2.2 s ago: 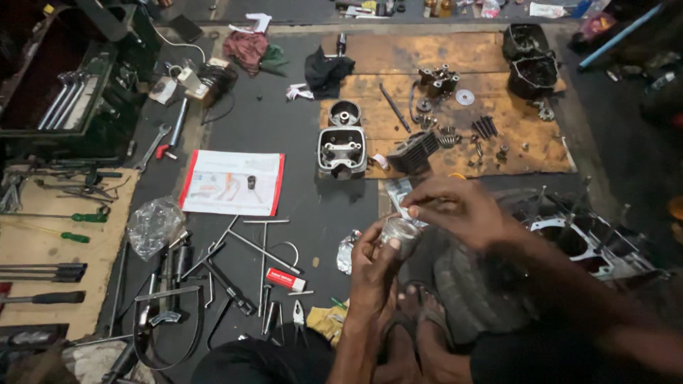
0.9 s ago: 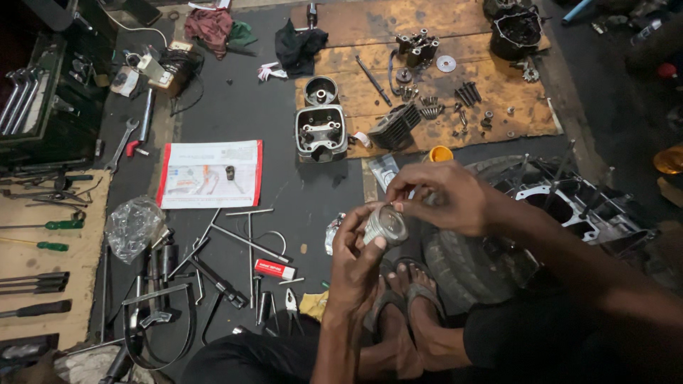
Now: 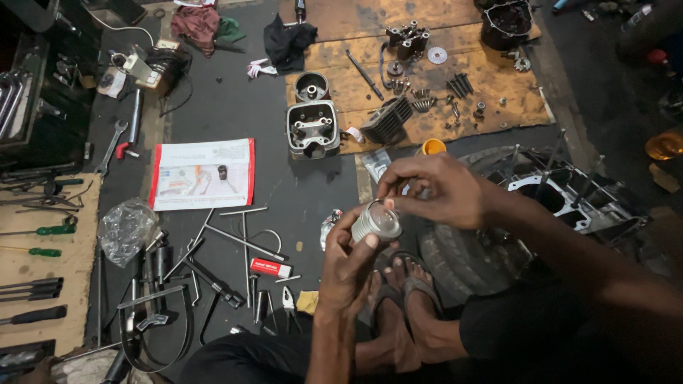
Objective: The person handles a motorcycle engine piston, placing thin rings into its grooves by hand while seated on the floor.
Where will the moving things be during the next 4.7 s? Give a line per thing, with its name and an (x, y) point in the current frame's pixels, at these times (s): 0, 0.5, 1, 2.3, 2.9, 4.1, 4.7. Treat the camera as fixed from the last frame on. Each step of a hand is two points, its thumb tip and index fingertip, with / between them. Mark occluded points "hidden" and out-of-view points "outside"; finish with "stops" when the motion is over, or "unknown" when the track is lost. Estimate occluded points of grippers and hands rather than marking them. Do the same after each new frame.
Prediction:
silver engine piston: (377, 224) (374, 220) (373, 219) (364, 221) (359, 228) (357, 235) (369, 242)
thin steel piston ring: (383, 217) (379, 214) (376, 215) (363, 218) (358, 220) (357, 226) (373, 239)
left hand: (375, 235)/(379, 203) (374, 237)/(371, 202) (357, 229)/(361, 198) (358, 240)/(372, 201) (327, 223)/(372, 199) (320, 220)/(379, 206) (327, 224)/(379, 221)
right hand: (391, 207)/(382, 197) (390, 206)/(381, 194) (388, 203)/(384, 199) (385, 214)/(385, 219) (384, 221)/(381, 211) (383, 233)/(371, 220) (395, 268)/(356, 213)

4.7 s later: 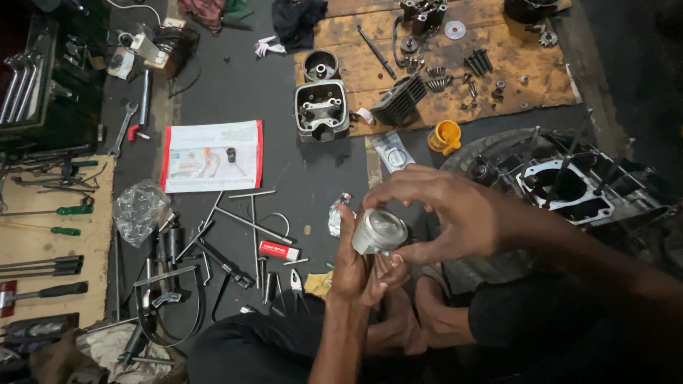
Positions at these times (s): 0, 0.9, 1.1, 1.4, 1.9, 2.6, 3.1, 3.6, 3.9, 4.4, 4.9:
silver engine piston: (379, 231) (387, 224) (388, 227) (382, 229) (380, 235) (378, 219) (382, 218) (380, 215) (286, 197) (261, 212) (306, 201)
thin steel piston ring: (383, 228) (395, 221) (396, 223) (391, 226) (392, 231) hidden hidden hidden hidden hidden hidden
left hand: (336, 210)/(391, 209) (400, 249)/(372, 207) (383, 253)/(368, 215) (373, 253)/(365, 223) (372, 252)/(368, 241) (386, 245)/(357, 206) (361, 219)/(389, 200) (359, 219)/(386, 196) (267, 213)/(278, 188) (247, 221)/(245, 197) (284, 198)/(296, 183)
right hand: (405, 259)/(366, 201) (416, 248)/(387, 192) (415, 244)/(385, 196) (416, 274)/(387, 195) (410, 266)/(391, 204) (407, 229)/(391, 188) (408, 205)/(401, 200) (409, 208)/(402, 199) (419, 144)/(428, 138) (412, 156)/(418, 158) (416, 157)/(419, 159)

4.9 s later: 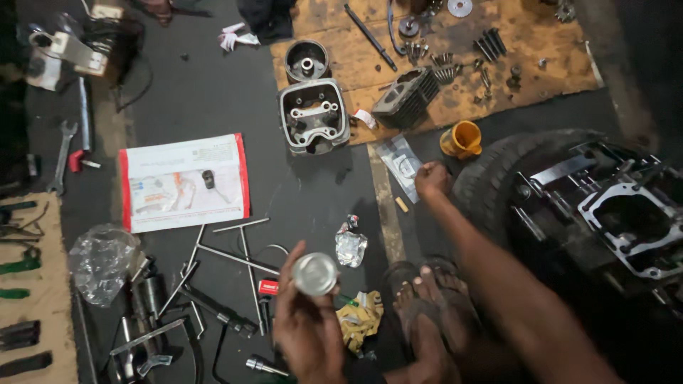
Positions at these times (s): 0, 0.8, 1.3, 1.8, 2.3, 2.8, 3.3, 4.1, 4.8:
silver engine piston: (315, 275) outside outside outside outside outside outside outside (419, 380)
dark thin piston ring: (409, 167) (487, 378) (477, 372) (470, 370) (480, 374) (480, 377) (481, 380) (481, 383) (479, 373)
shiny thin piston ring: (409, 167) (488, 380) (478, 374) (472, 373) (482, 380) (482, 382) outside outside (481, 378)
left hand: (288, 280)/(298, 247) outside (449, 383)/(462, 382) (446, 380)/(462, 379) (453, 382)/outside outside outside outside (454, 381)/(454, 372)
right hand: (421, 165)/(424, 166) (513, 364)/(499, 347) (523, 380)/(507, 373) outside (498, 359)/(484, 341) (498, 355)/(480, 341) (503, 357)/(482, 341) (506, 367)/(484, 344) (506, 358)/(488, 342)

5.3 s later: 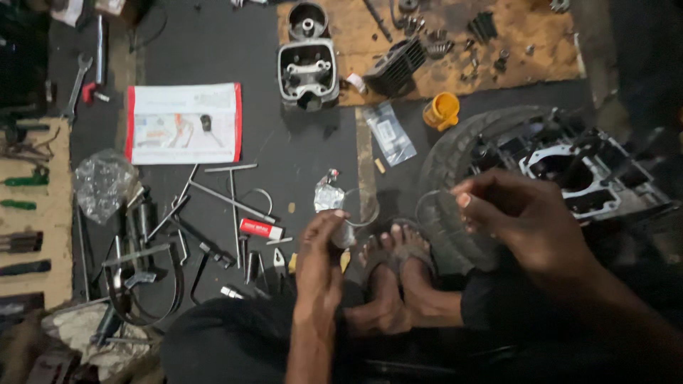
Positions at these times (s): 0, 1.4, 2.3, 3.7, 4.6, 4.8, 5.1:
silver engine piston: (341, 234) hidden (401, 217) (408, 221) (412, 244) stops
dark thin piston ring: (440, 213) (486, 158) (435, 186) (420, 209) (439, 207) (445, 187) (448, 186)
shiny thin piston ring: (360, 208) (381, 114) (402, 136) stops
left hand: (338, 218)/(342, 216) (381, 118)/(371, 127) (425, 244)/(395, 179) (391, 227)/(409, 212) (385, 252)/(403, 201) stops
right hand: (465, 206)/(455, 199) (522, 153)/(521, 147) (470, 193)/(461, 180) (447, 230)/(445, 220) (469, 206)/(472, 194) (469, 207)/(476, 197) (464, 218)/(476, 205)

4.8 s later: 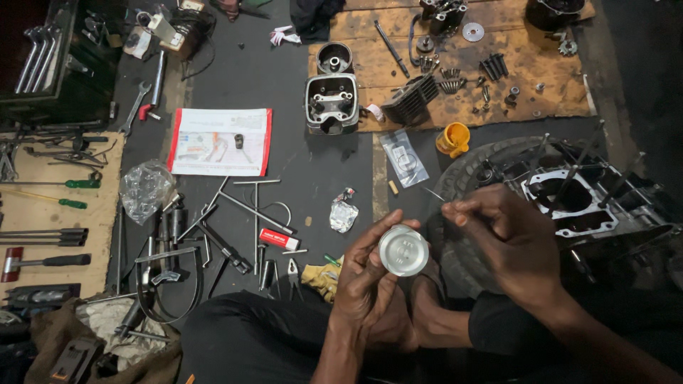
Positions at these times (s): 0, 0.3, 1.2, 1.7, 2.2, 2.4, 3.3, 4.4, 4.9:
silver engine piston: (403, 251) (404, 252) (406, 230) (410, 234) (409, 236) (410, 238) (418, 267) (422, 272) (420, 249)
dark thin piston ring: (435, 201) (438, 199) (414, 222) (418, 225) (416, 227) (415, 234) (421, 271) (424, 275) (447, 237)
left hand: (377, 254)/(399, 214) (379, 254)/(398, 215) (380, 232)/(387, 210) (384, 237)/(394, 213) (383, 240)/(395, 213) (391, 250)/(393, 217) (412, 297)/(397, 239) (414, 294)/(400, 242) (418, 278)/(405, 228)
right hand: (457, 220)/(462, 210) (452, 229)/(461, 217) (444, 251)/(430, 239) (439, 253)/(432, 244) (448, 257)/(430, 247) (444, 268)/(433, 253) (440, 323)/(429, 309) (446, 336)/(437, 325) (479, 249)/(488, 234)

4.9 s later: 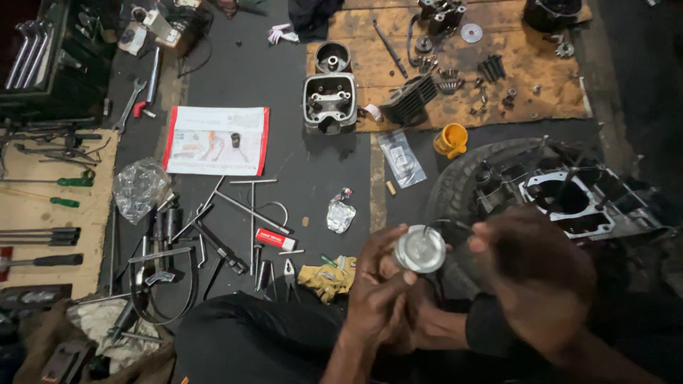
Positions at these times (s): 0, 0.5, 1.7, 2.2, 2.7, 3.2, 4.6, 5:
dark thin piston ring: (447, 237) (435, 260) (431, 233) (454, 222) (423, 231) (424, 232) (427, 239) (426, 241)
left hand: (417, 278)/(405, 228) (415, 286)/(406, 236) (426, 262)/(413, 213) (421, 280)/(409, 221) (425, 264)/(404, 212) (425, 263)/(404, 212) (424, 271)/(410, 220) (424, 273)/(413, 221)
right hand: (479, 249)/(488, 235) (463, 253)/(460, 237) (447, 251)/(441, 231) (473, 229)/(465, 222) (446, 256)/(448, 243) (439, 265)/(440, 250) (445, 290)/(435, 271) (449, 294)/(436, 273)

